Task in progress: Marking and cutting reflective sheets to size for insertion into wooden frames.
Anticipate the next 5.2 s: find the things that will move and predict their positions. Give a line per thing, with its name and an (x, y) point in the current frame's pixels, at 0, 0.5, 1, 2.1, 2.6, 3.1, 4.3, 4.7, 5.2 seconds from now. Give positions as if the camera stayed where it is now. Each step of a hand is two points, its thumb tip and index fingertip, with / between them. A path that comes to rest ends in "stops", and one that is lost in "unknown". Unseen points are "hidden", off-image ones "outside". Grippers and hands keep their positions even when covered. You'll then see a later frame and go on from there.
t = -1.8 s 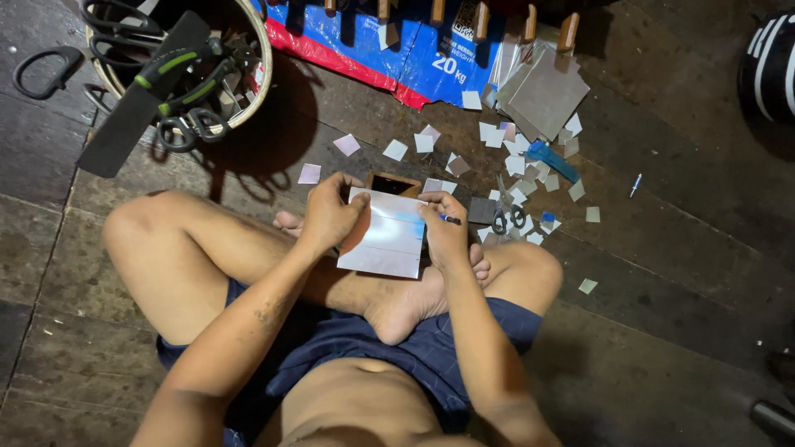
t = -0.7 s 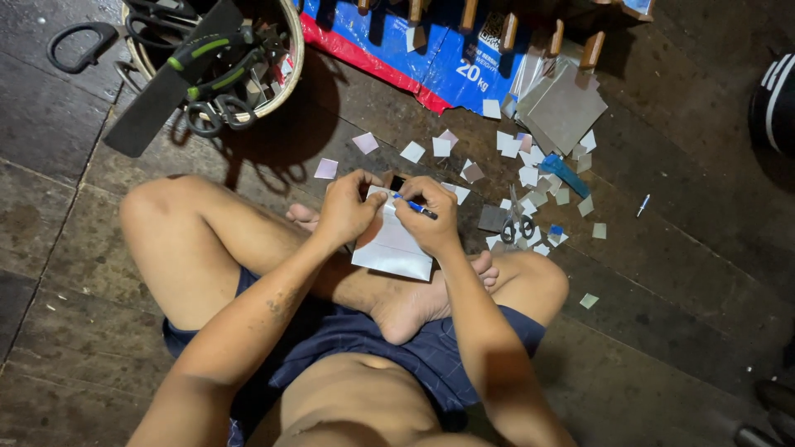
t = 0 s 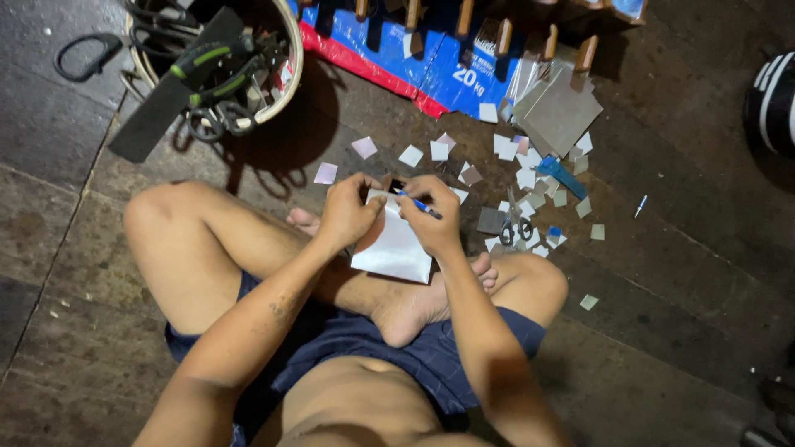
reflective metal sheet: (393, 241) (398, 235) (398, 234) (399, 232) (420, 204) (434, 199) (510, 261) (521, 273) (531, 283)
blue pen: (420, 205) (453, 218) (456, 219) (498, 222) (464, 258) (430, 293) hidden hidden hidden
grey-handled scissors: (514, 225) (514, 225) (514, 225) (514, 225) (534, 207) (534, 219) (481, 407) (489, 419) (486, 398)
left hand: (383, 201)/(379, 190) (384, 197)/(381, 188) (384, 197)/(381, 188) (384, 195)/(380, 186) (369, 189)/(365, 181) (397, 247)/(381, 193) (455, 322)/(450, 258) (464, 332)/(466, 270) (472, 345)/(480, 285)
right hand: (399, 197)/(409, 200) (434, 210)/(443, 214) (434, 212)/(443, 215) (469, 199)/(478, 201) (525, 212)/(538, 197) (537, 231)/(536, 216) (452, 422)/(443, 351) (457, 426)/(452, 363) (455, 418)/(447, 342)

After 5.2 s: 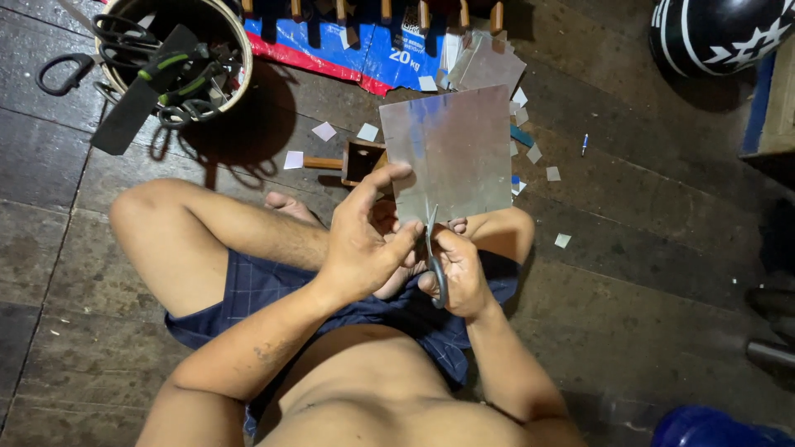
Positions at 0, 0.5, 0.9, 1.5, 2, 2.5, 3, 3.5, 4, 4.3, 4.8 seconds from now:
reflective metal sheet: (448, 156) (448, 158) (450, 154) (454, 157) (434, 131) (431, 144) (434, 151) stops
grey-handled scissors: (434, 253) (432, 253) (434, 250) (434, 252) (439, 262) (440, 258) (445, 264) (452, 268) (451, 265) stops
left hand: (419, 229)/(409, 169) (418, 229)/(409, 172) (421, 227)/(414, 168) (421, 226)/(418, 178) (422, 198)/(416, 173) (425, 205)/(412, 186) (434, 212)/(423, 207) (441, 216)/(433, 210) (440, 221)/(431, 218) (442, 224)/(432, 222) (434, 218)/(428, 213)
right hand: (416, 286)/(404, 246) (410, 286)/(405, 247) (401, 275)/(405, 250) (396, 270)/(408, 253) (408, 292)/(408, 240) (409, 279)/(410, 231) (401, 291)/(408, 239) (407, 288)/(421, 257) (412, 290)/(422, 258) (409, 292)/(423, 262) (403, 290)/(415, 259)

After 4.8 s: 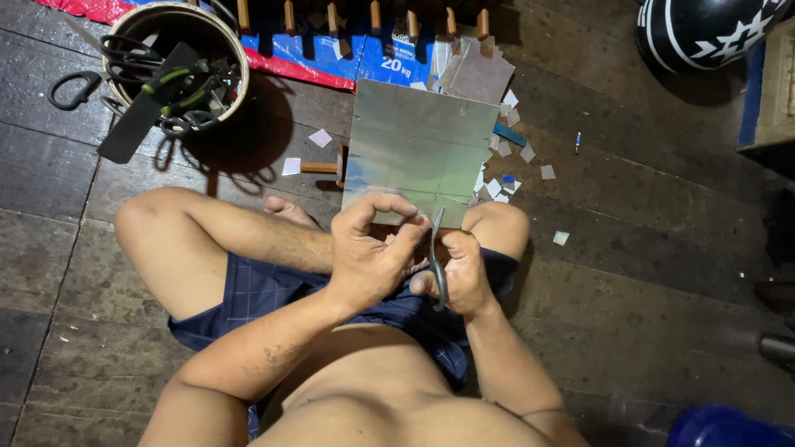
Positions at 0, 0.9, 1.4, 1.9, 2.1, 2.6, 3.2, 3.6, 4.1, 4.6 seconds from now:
reflective metal sheet: (419, 155) (423, 148) (422, 148) (431, 159) (438, 167) (446, 175) (435, 141) (454, 146) stops
grey-handled scissors: (437, 257) (436, 251) (436, 250) (487, 238) (494, 234) (514, 219) (498, 215) (439, 268) (438, 254) (446, 262)
left hand: (419, 216)/(412, 211) (421, 215)/(413, 206) (423, 221)/(408, 200) (418, 205)/(379, 152) (401, 196)/(388, 160) (399, 204)/(377, 170) (406, 200)/(386, 151) (417, 209)/(385, 145) (416, 214)/(386, 141) (424, 221)/(396, 134)
right hand: (394, 288)/(407, 260) (396, 282)/(412, 253) (393, 261)/(414, 249) (419, 217)/(470, 213) (448, 195)/(492, 213) (458, 219)/(498, 202) (464, 212)/(497, 191) (426, 296)/(403, 239) (403, 284)/(409, 260) (414, 285)/(398, 249)

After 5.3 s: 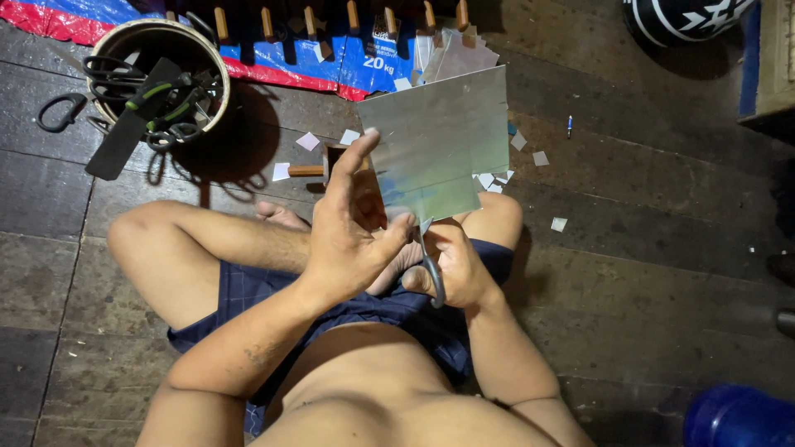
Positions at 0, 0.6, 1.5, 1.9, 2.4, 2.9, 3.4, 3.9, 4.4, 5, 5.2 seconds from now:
reflective metal sheet: (436, 143) (441, 146) (435, 139) (431, 139) (414, 143) (395, 137) (401, 136) (400, 140) (403, 132) (377, 110) (402, 132)
grey-handled scissors: (430, 261) (429, 261) (425, 252) (424, 252) (417, 253) (404, 238) (402, 228) (406, 226) (406, 220) (419, 220) (468, 202)
left hand: (408, 219)/(372, 130) (409, 221)/(375, 132) (409, 222)/(370, 131) (408, 219)/(369, 124) (399, 218)/(372, 132) (381, 190)/(388, 156) (386, 190)/(378, 138) (389, 189)/(389, 156) (390, 176)/(384, 151) (372, 156)/(360, 113) (389, 179)/(380, 134)
right hand: (390, 287)/(400, 262) (394, 282)/(400, 263) (386, 283)/(398, 259) (381, 282)/(395, 260) (377, 261)/(392, 251) (376, 248)/(384, 238) (376, 237)/(382, 229) (385, 236)/(390, 226) (382, 241)/(392, 225) (395, 239)/(403, 220) (442, 204)/(452, 180)

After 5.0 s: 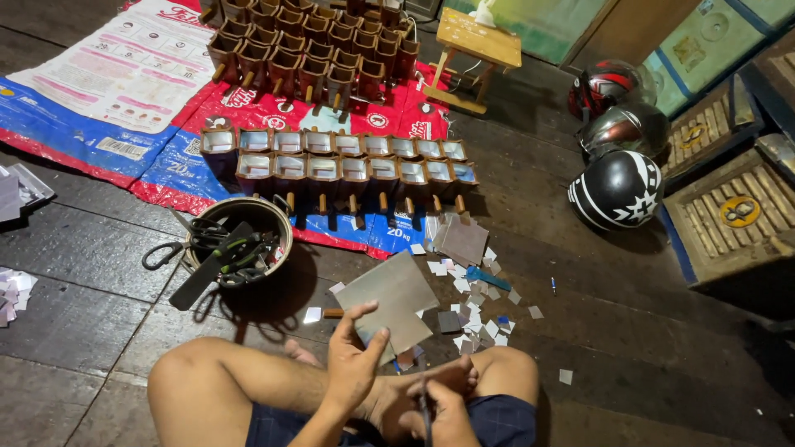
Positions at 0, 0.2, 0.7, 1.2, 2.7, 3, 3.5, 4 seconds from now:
reflective metal sheet: (388, 304) (405, 320) (414, 336) (419, 329) (402, 309) (401, 301) (401, 311) (388, 299)
grey-handled scissors: (425, 400) (463, 375) (464, 375) (470, 363) (420, 396) (425, 394) (423, 397) (426, 402)
left hand: (385, 336)/(377, 307) (397, 354)/(390, 320) (407, 369)/(396, 328) (401, 359)/(380, 307) (408, 347)/(399, 333) (403, 343)/(388, 308) (404, 352)/(387, 320) (396, 342)/(366, 300)
right hand: (405, 421)/(410, 401) (442, 377)/(447, 357) (438, 378)/(449, 364) (446, 367)/(456, 355) (391, 409)/(396, 381) (397, 406)/(399, 383) (373, 404)/(387, 395) (401, 419)/(403, 392)

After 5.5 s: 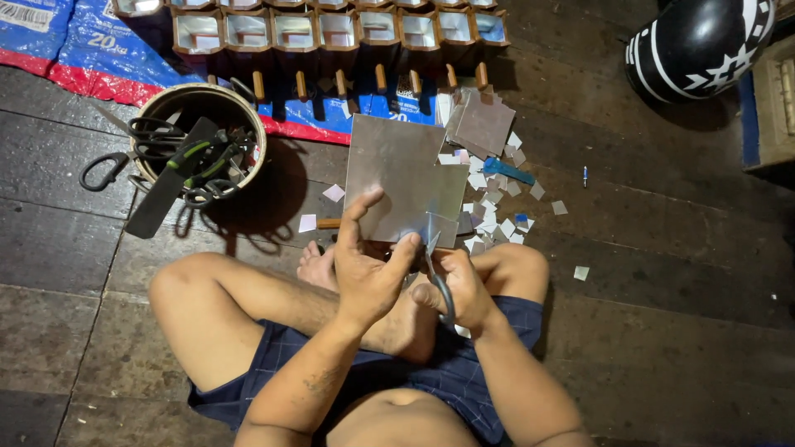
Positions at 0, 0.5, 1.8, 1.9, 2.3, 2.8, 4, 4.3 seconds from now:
reflective metal sheet: (402, 181) (405, 182) (400, 181) (400, 182) (399, 184) (414, 203) (423, 201) (415, 187)
grey-handled scissors: (434, 273) (435, 276) (428, 276) (428, 275) (426, 275) (460, 263) (490, 232) (439, 281)
left hand: (407, 237)/(369, 190) (414, 246)/(382, 199) (416, 243)/(376, 197) (414, 244)/(374, 196) (416, 249)/(373, 198) (407, 254)/(384, 213) (378, 230)/(362, 199) (385, 229)/(354, 188)
right hand: (406, 298)/(416, 285) (401, 300)/(421, 288) (383, 304)/(397, 274) (381, 305)/(396, 275) (384, 301)/(398, 275) (427, 275)/(450, 252) (443, 237)/(477, 213) (407, 292)/(407, 263)

